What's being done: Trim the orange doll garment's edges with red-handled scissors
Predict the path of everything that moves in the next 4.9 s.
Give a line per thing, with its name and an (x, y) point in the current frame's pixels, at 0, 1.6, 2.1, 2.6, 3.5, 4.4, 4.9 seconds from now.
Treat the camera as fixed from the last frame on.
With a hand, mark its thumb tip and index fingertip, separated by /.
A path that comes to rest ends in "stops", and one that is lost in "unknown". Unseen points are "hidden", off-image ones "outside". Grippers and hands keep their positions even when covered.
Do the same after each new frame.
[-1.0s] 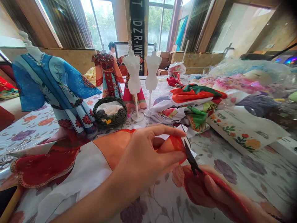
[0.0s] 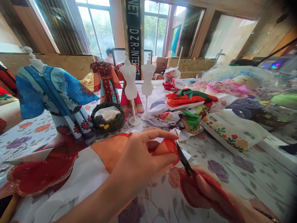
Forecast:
left hand: (178, 156)/(178, 140) (177, 152)/(177, 140) (177, 152)/(178, 140) (177, 153)/(179, 141) (176, 153)/(179, 140) (173, 155)/(180, 141) (171, 154)/(179, 141)

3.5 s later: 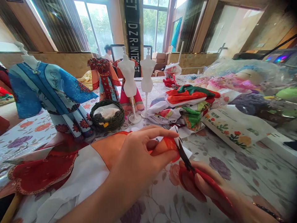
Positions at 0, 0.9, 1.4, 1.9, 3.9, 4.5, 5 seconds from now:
red-handled scissors: (192, 172) (192, 172) (192, 173) (193, 173) hidden (193, 169) (204, 167)
orange doll garment fabric with white margins: (114, 152) (114, 153) (113, 153) (114, 152) (114, 152) (113, 152) (135, 171)
left hand: (177, 151)/(180, 138) (174, 153)/(181, 139) (172, 153)/(180, 139) (169, 153)/(182, 140) (170, 153)/(180, 139) (176, 152)/(178, 132) (163, 150)/(163, 147)

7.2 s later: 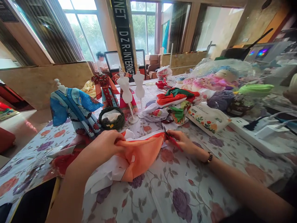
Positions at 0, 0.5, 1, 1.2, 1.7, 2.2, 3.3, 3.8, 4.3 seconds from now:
red-handled scissors: (170, 139) (169, 142) (170, 140) (170, 139) (173, 139) (172, 140) (178, 146) stops
orange doll garment fabric with white margins: (137, 155) (137, 161) (140, 159) (141, 157) (142, 154) (142, 153) (142, 156) (143, 155) (144, 155)
left hand: (125, 146)/(126, 145) (152, 139)/(154, 137) (157, 136)/(157, 139) (157, 131)/(157, 135) (157, 128)/(160, 132) (160, 131)/(160, 136) (161, 136)/(165, 143) (169, 145)/(167, 142) (168, 145)/(167, 142)
right hand: (164, 141)/(167, 142) (164, 144)/(169, 143) (165, 143)/(168, 140) (166, 142)/(168, 138) (173, 142)/(175, 139) (174, 142)/(174, 139) (175, 155)/(184, 150) (183, 148)/(184, 156) (182, 148)/(180, 158)

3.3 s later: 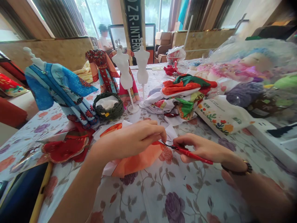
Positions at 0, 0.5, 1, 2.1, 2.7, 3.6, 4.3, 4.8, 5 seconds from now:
red-handled scissors: (179, 149) (182, 151) (182, 153) (181, 156) (180, 157) (179, 157) (182, 155) stops
left hand: (160, 136)/(164, 145) (169, 150)/(166, 145) (167, 150)/(166, 146) (166, 149)/(162, 147) (165, 149)/(161, 146) (164, 151)/(163, 146) (168, 151)/(164, 137) (171, 152)/(167, 143) (170, 149)/(164, 143)
right hand: (174, 160)/(186, 154) (187, 158)/(186, 162) (186, 160)/(180, 165) (183, 158)/(186, 168) (181, 157)/(196, 166) (180, 158)/(192, 170) (181, 158)/(185, 167) (182, 162)/(190, 167) (183, 162)/(188, 168)

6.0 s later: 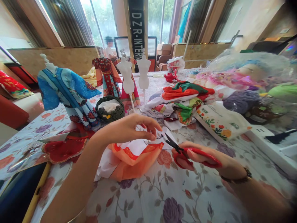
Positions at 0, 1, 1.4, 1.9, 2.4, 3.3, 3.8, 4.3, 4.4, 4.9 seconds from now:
red-handled scissors: (182, 151) (184, 148) (184, 148) (180, 141) (180, 144) (176, 153) (179, 156) (180, 158) (180, 157) (182, 159)
orange doll garment fabric with white margins: (132, 157) (132, 159) (124, 157) (129, 156) (133, 163) (137, 173) (138, 173) (139, 172) stops
left hand: (155, 139)/(161, 134) (148, 148)/(147, 147) (145, 140)/(142, 139) (149, 131)/(149, 134) (149, 132)/(147, 132) (168, 145)/(165, 146) (168, 147)/(166, 148) (160, 139)/(170, 142) (159, 139)/(173, 144) (155, 135)/(173, 151)
right hand: (183, 150)/(185, 165) (188, 147)/(195, 161) (182, 152)/(190, 158) (172, 147)/(180, 147) (171, 151)/(180, 146) (173, 167)/(176, 152) (177, 181)/(178, 155) (187, 190)/(177, 158) (188, 189)/(178, 158) (181, 180)/(181, 161)

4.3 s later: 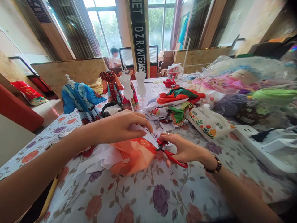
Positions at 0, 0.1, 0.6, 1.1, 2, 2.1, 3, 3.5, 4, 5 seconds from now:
red-handled scissors: (164, 149) (164, 149) (166, 151) (167, 151) (160, 156) (159, 156) (157, 153) (157, 151) stops
orange doll garment fabric with white margins: (130, 155) (130, 154) (131, 155) (131, 156) (125, 156) (125, 155) (125, 151) stops
left hand: (146, 133)/(154, 136) (145, 133)/(156, 137) (143, 131)/(157, 143) (147, 138)/(154, 144) (148, 151)/(144, 145) (148, 151)/(143, 145) (147, 148)/(146, 143) (149, 147)/(139, 140) (148, 146)/(148, 141) (149, 148)/(150, 143)
right hand: (164, 170)/(164, 151) (165, 169)/(165, 151) (161, 164)/(167, 154) (162, 161)/(165, 156) (162, 155)/(169, 169) (161, 154)/(165, 169) (153, 161)/(162, 164) (151, 159)/(161, 163) (158, 153)/(157, 165) (159, 153)/(158, 163)

